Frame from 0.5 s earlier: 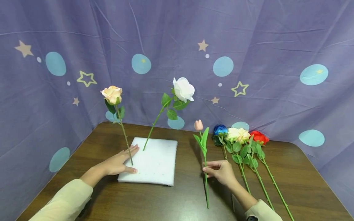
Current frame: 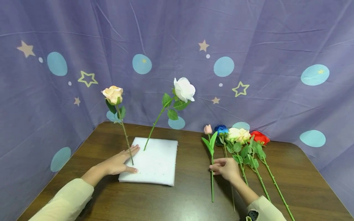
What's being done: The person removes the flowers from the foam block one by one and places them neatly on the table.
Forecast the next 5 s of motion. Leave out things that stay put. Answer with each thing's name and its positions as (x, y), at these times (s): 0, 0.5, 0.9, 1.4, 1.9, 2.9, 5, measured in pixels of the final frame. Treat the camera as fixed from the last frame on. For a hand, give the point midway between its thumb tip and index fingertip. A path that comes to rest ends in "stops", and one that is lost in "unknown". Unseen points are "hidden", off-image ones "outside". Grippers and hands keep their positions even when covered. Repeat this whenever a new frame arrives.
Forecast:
white rose: (165, 107) (165, 107) (165, 107) (165, 107) (165, 107) (165, 107) (168, 128)
right hand: (207, 165) (209, 165) (210, 161) (207, 157) (194, 146) (159, 127) (145, 139)

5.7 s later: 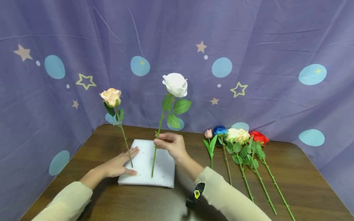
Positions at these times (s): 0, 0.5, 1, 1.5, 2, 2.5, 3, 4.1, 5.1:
white rose: (163, 117) (163, 124) (169, 135) (185, 147) (198, 154) (202, 160) stops
right hand: (152, 139) (156, 143) (164, 151) (180, 160) (192, 166) (199, 169) (196, 159) (173, 157) (140, 151)

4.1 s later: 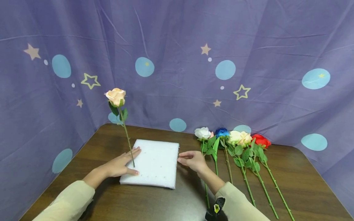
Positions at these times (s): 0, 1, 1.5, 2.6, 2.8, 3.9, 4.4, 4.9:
peach rose: (124, 122) (124, 122) (124, 122) (127, 157) (131, 155) (160, 127) (180, 130) (195, 140)
right hand: (175, 158) (143, 151) (128, 154) (126, 164) (127, 162) (146, 145) (168, 148) (181, 153)

